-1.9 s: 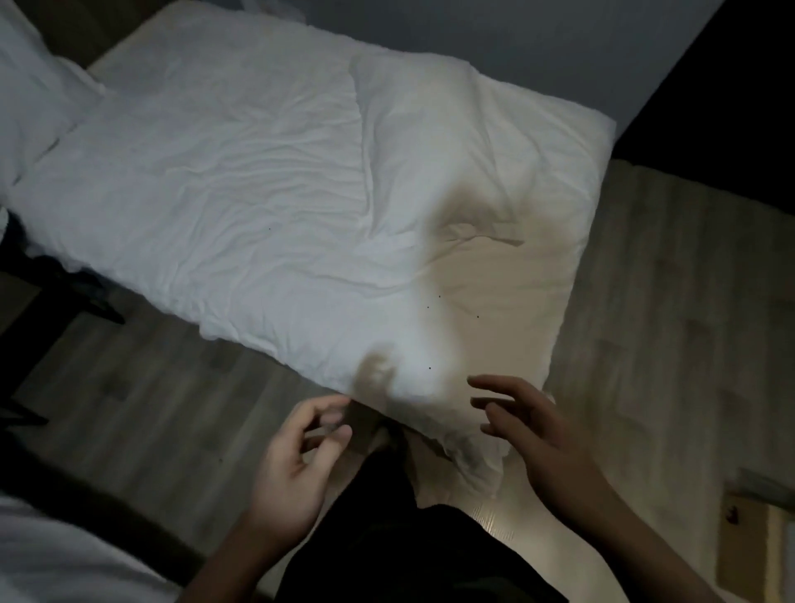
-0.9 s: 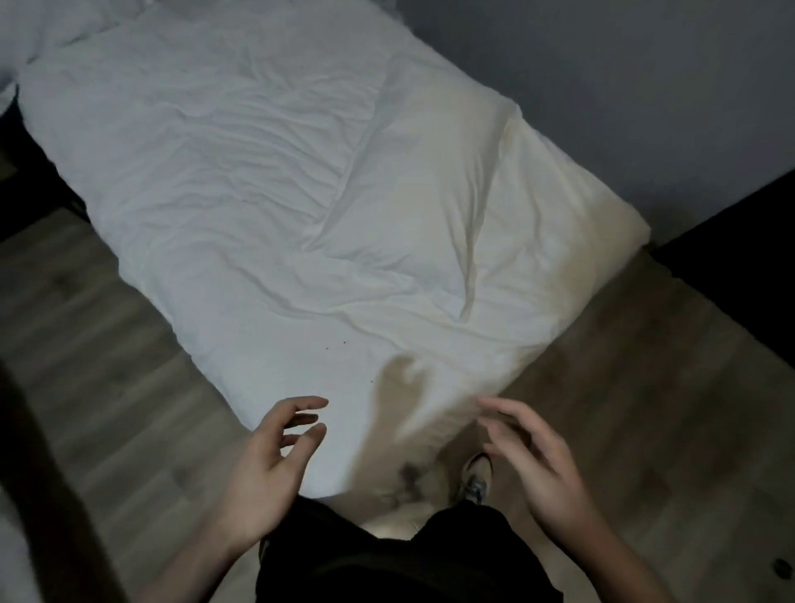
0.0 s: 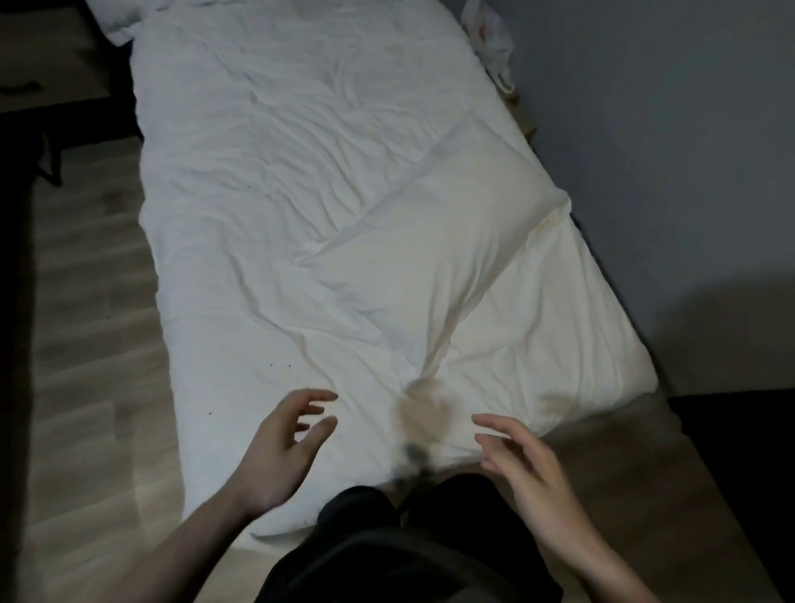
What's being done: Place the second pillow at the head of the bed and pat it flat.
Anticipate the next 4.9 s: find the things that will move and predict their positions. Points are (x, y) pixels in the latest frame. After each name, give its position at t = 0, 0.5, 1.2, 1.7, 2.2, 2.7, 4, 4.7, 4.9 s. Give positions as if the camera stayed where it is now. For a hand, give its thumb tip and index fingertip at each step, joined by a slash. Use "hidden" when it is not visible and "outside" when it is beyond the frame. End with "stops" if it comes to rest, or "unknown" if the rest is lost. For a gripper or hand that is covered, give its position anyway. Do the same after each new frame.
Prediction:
white pillow: (441, 242) (441, 242) (446, 231) (454, 243) (455, 297) (533, 370) (520, 378) (557, 271) (567, 254)
left hand: (332, 411)/(339, 396) (398, 361)/(399, 353) (435, 296)/(410, 337) (454, 272)/(450, 298) (405, 373)/(425, 377) (392, 434)/(399, 435) (575, 350)/(528, 354) (734, 222)/(704, 228) (774, 184)/(729, 196)
right hand: (487, 438)/(476, 418) (512, 331)/(499, 320) (519, 281)/(510, 281) (532, 289)/(526, 233) (522, 271)/(518, 275) (555, 318)/(579, 325) (630, 316)/(657, 309) (653, 167)/(680, 171) (655, 172)/(683, 173)

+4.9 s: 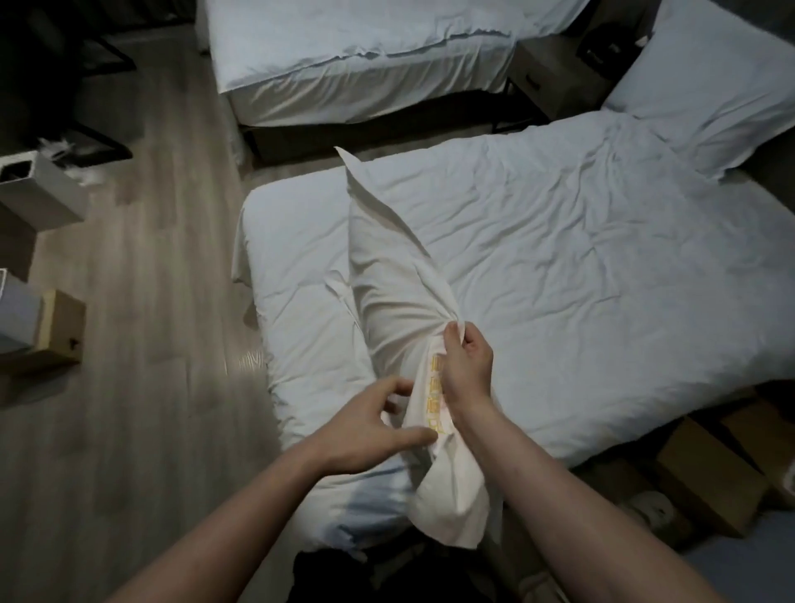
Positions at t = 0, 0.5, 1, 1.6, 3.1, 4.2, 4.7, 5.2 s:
white pillow: (404, 336) (421, 371) (453, 371) (562, 350) outside outside outside outside
left hand: (435, 435)/(424, 393) (413, 423)/(410, 390) (444, 309)/(474, 273) (517, 250)/(513, 254) outside/(785, 141) outside outside outside
right hand: (452, 326)/(451, 349) (475, 401)/(473, 416) (526, 357)/(520, 376) (644, 326)/(653, 347) outside outside outside outside

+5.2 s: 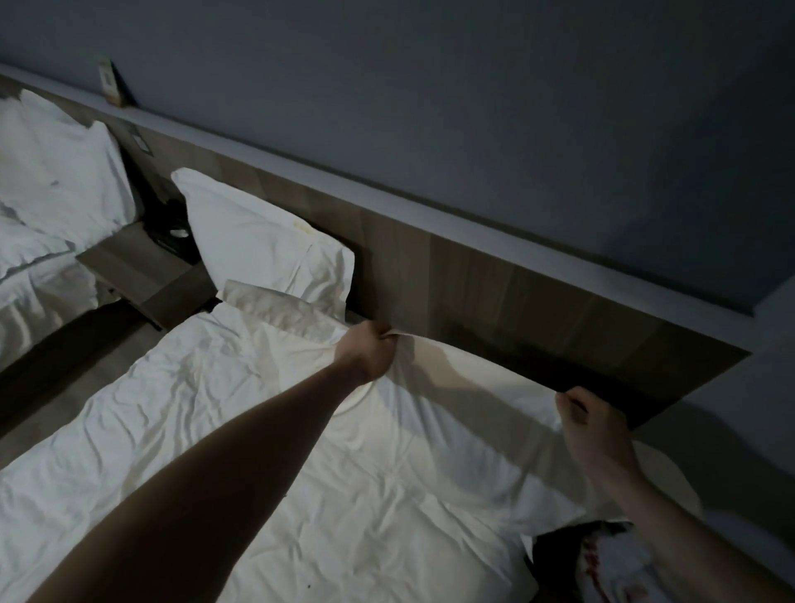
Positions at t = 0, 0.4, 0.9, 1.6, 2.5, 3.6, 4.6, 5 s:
white pillow: (441, 423) (466, 398) (482, 382) (496, 370) (500, 372) (480, 373) (490, 376) (490, 380)
left hand: (396, 332)/(395, 346) (425, 308)/(424, 314) (441, 289)/(437, 292) (466, 313)/(465, 290) (467, 339)/(463, 316) (417, 316)/(420, 326) (451, 315)/(446, 292) (459, 310)/(455, 310)
right hand: (561, 398)/(564, 421) (570, 370)/(568, 385) (578, 346)/(574, 357) (648, 413)/(663, 421) (655, 377)/(663, 375) (511, 341)/(512, 344) (630, 390)/(639, 385) (620, 394)/(618, 407)

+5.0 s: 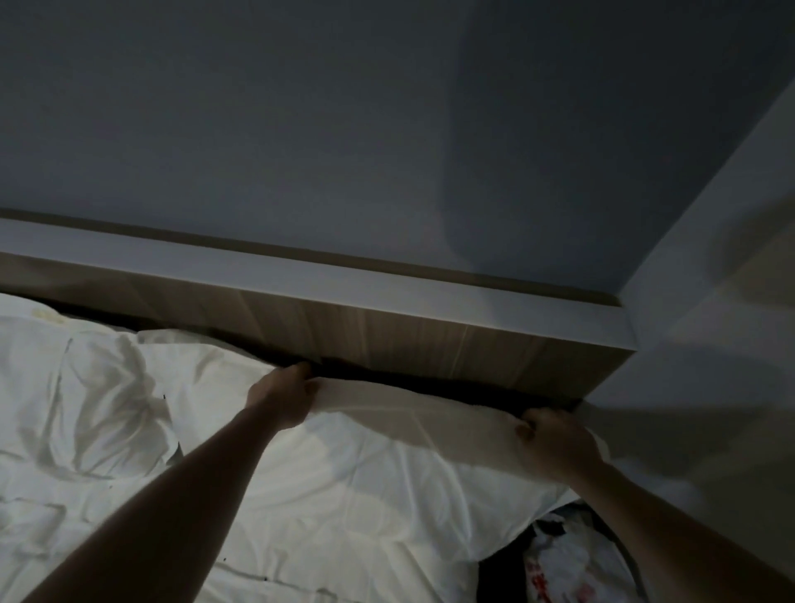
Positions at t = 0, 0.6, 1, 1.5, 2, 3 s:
white pillow: (379, 454) (392, 442) (389, 453) (391, 451) (390, 438) (393, 439)
left hand: (317, 376)/(314, 373) (315, 361)/(315, 359) (303, 367)/(306, 357) (269, 363)/(271, 354) (267, 333)/(265, 329) (296, 397)/(271, 370)
right hand: (522, 421)/(524, 436) (544, 403)/(547, 420) (532, 414)/(527, 421) (526, 397)/(535, 408) (539, 404)/(550, 402) (526, 443)/(521, 419)

